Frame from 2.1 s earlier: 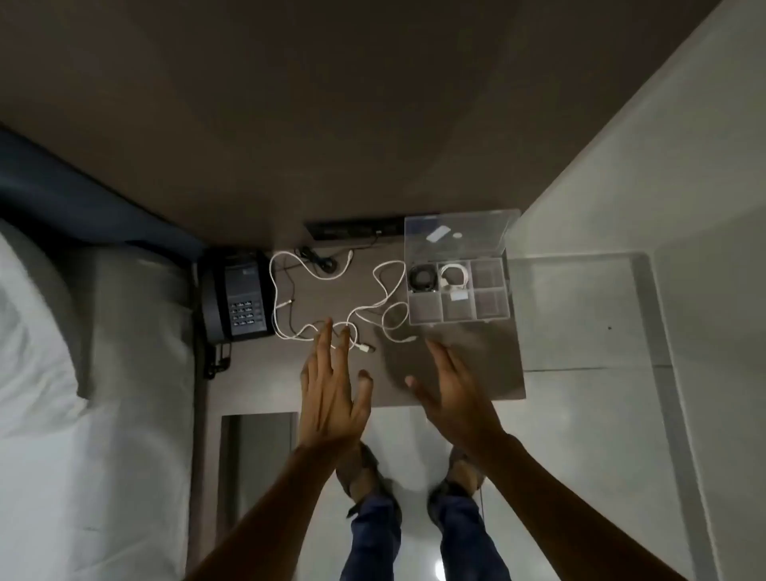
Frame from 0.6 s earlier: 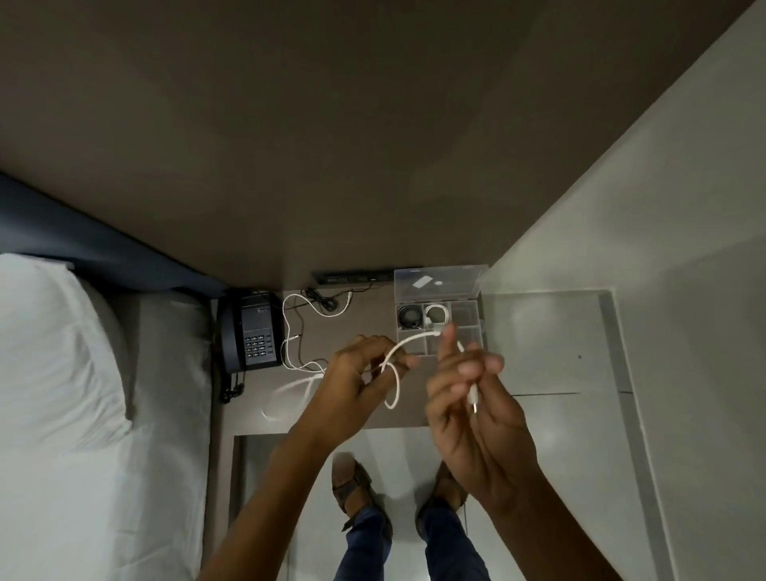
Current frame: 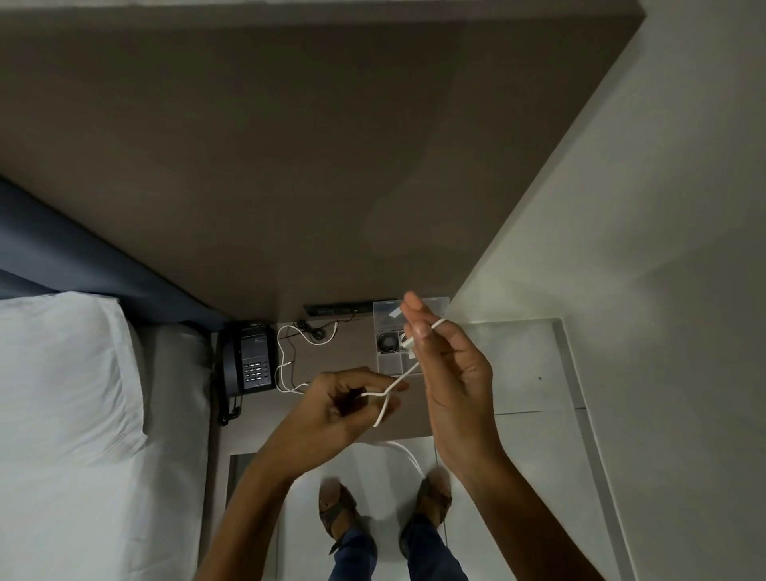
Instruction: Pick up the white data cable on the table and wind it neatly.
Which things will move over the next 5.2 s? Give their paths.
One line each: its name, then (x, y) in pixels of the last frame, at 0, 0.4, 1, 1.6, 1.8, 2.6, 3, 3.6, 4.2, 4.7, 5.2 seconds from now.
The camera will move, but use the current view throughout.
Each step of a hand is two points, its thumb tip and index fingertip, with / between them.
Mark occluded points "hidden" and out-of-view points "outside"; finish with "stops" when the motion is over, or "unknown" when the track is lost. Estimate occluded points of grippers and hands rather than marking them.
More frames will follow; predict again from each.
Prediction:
white data cable: (401, 375) (418, 361) (475, 387) (449, 408) (430, 419) (474, 405) (453, 418) (492, 403) (419, 532) (448, 464) (405, 458)
left hand: (389, 397)/(406, 387) (373, 388)/(391, 405) (429, 394)/(434, 425) (404, 433)/(397, 428) (411, 420)/(409, 403) (400, 453)/(426, 422) (316, 415)/(351, 421) (378, 444)/(389, 437) (385, 441)/(386, 439) (407, 496)/(425, 510) (379, 431)/(378, 421)
right hand: (427, 328)/(418, 302) (433, 353)/(421, 343) (495, 349)/(460, 341) (451, 396)/(453, 416) (459, 429)/(433, 457) (545, 326)/(521, 289) (465, 400)/(444, 409) (537, 379)/(531, 367) (419, 491)/(395, 538) (478, 400)/(424, 425) (429, 407)/(380, 383)

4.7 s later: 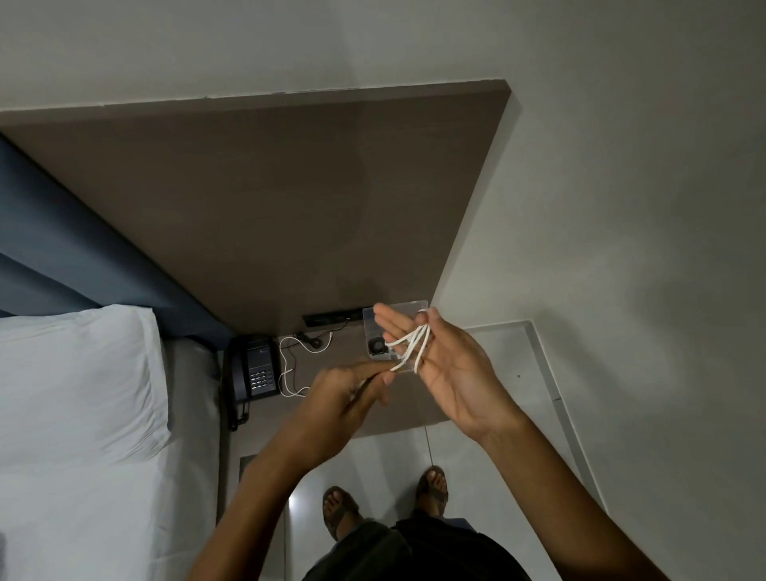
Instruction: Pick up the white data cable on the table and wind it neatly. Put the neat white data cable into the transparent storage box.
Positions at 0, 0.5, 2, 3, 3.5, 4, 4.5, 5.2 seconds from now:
white data cable: (410, 345) (387, 353) (366, 329) (440, 282) (412, 324) (420, 346) (419, 340) (420, 338)
left hand: (389, 375)/(402, 387) (370, 342)/(368, 337) (365, 341)/(376, 323) (451, 298)/(426, 273) (419, 327)/(415, 318) (410, 341)/(413, 344) (410, 337)/(412, 339) (415, 330)/(411, 331)
right hand: (427, 313)/(395, 325) (399, 321)/(368, 313) (375, 309)/(360, 306) (442, 266)/(425, 279) (420, 321)/(415, 331) (429, 339)/(421, 343) (429, 334)/(428, 334) (425, 343)/(425, 343)

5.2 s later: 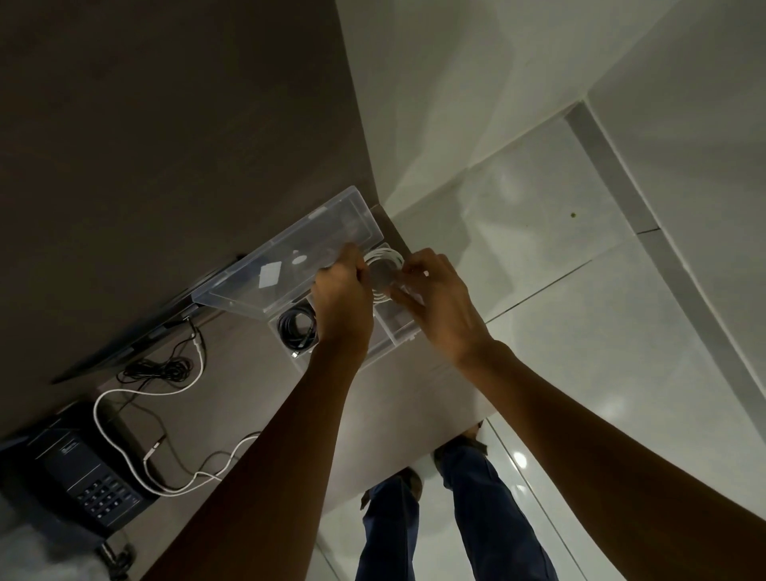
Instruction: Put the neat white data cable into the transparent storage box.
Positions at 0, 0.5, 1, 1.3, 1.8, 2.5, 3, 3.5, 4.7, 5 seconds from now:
white data cable: (138, 431) (138, 431) (138, 431) (138, 431) (138, 431) (138, 431) (138, 431) (138, 431) (154, 443) (172, 449)
left hand: (365, 260)/(356, 263) (356, 282)/(354, 275) (355, 276)/(351, 275) (371, 287)/(364, 289) (384, 303)/(376, 297) (378, 299)/(372, 295) (378, 281)/(355, 263) (364, 276)/(353, 281) (232, 467)/(227, 450) (230, 480)/(210, 454)
right hand: (399, 284)/(401, 280) (388, 264)/(389, 252) (393, 268)/(401, 269) (399, 269)/(398, 269) (397, 287)/(397, 271) (399, 281)/(413, 267) (394, 276)/(405, 260) (402, 291)/(420, 280) (317, 448)/(316, 422) (260, 496)/(259, 472)

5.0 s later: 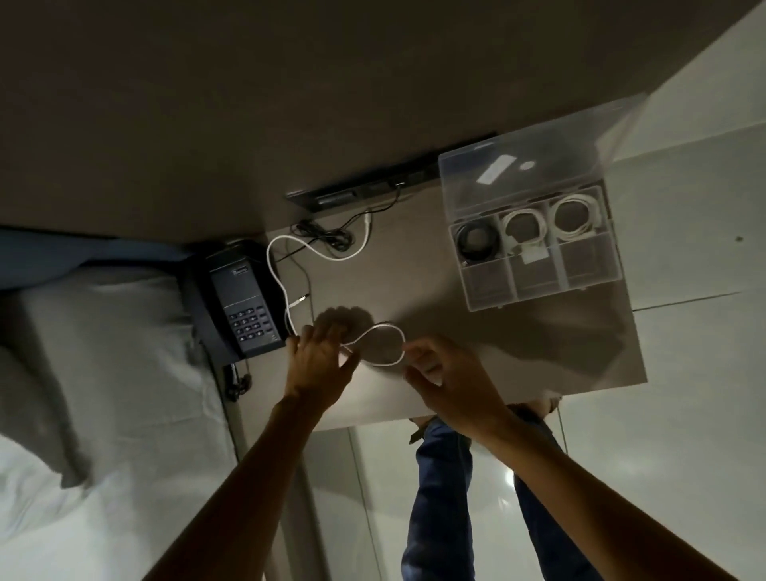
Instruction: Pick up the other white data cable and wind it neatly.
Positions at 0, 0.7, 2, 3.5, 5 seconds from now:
white data cable: (305, 311) (204, 377) hidden hidden hidden
left hand: (357, 352)/(343, 326) (319, 374)/(309, 346) unknown
right hand: (407, 366)/(407, 348) (323, 391)/(325, 395) unknown

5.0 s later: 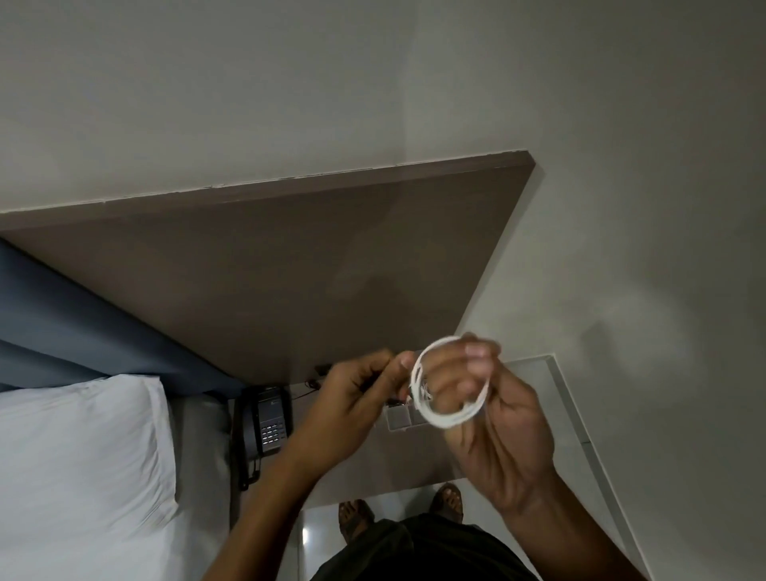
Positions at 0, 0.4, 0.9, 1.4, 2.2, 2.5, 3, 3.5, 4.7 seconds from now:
white data cable: (449, 383) (430, 361) (392, 414) (418, 377) (416, 360) (407, 360) (408, 355) (403, 366) (402, 404)
left hand: (408, 359)/(405, 399) (394, 393)/(405, 402) (388, 375)/(395, 381) (395, 405)/(405, 397) (389, 365)/(408, 348) (389, 363)/(381, 343) (392, 358)/(408, 350) (409, 387)/(407, 370) (373, 383)/(395, 371)

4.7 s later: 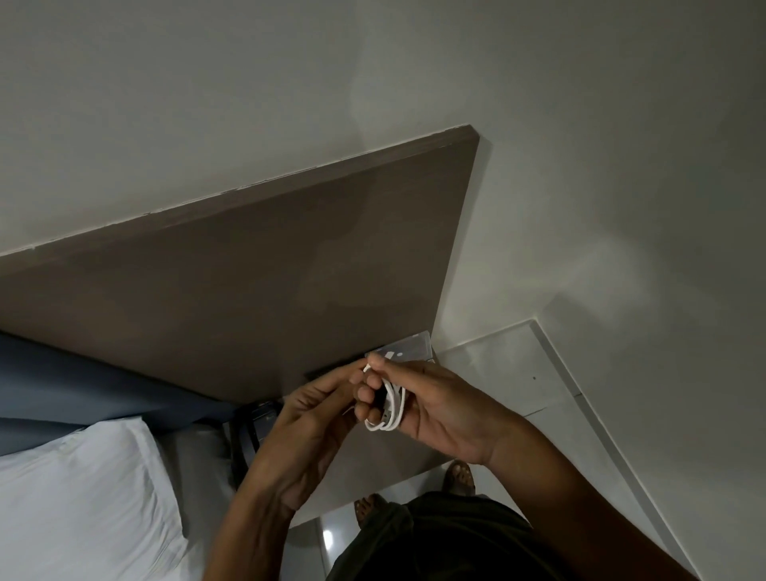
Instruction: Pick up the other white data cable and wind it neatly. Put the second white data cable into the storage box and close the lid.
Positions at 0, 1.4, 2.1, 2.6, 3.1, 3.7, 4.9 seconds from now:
white data cable: (387, 401) (440, 399) (439, 390) stops
left hand: (355, 385)/(376, 369) (432, 398)/(432, 391) (432, 384)/(430, 382) (432, 391)/(432, 390) (435, 397)/(433, 393) (433, 400)/(430, 399) (404, 367)/(390, 355)
right hand: (370, 358)/(363, 387) (445, 390)/(445, 389) (446, 395)/(448, 380) (445, 394)/(446, 388) (442, 397)/(443, 386) (440, 398)/(444, 388) (445, 397)/(450, 392)

